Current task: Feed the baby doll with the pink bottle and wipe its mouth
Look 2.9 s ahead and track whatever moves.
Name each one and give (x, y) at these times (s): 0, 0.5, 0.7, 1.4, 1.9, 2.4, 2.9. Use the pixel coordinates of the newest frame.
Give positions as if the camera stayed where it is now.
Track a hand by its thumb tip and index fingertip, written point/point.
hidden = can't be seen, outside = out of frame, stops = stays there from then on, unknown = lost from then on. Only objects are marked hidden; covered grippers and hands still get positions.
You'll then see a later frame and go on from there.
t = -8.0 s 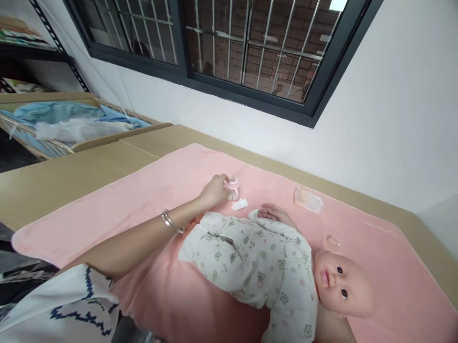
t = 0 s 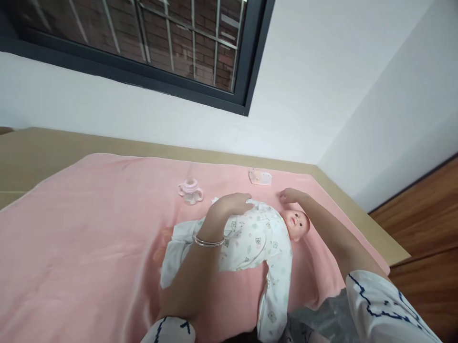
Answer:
pink baby bottle with handles: (191, 191) (191, 191) (190, 195) (272, 188) (277, 191) stops
right hand: (282, 202)/(279, 197) (183, 181)/(181, 173) (188, 190)/(185, 186) (274, 184)/(271, 183) (287, 178)/(289, 172) (301, 196)/(302, 191) (306, 214)/(292, 215)

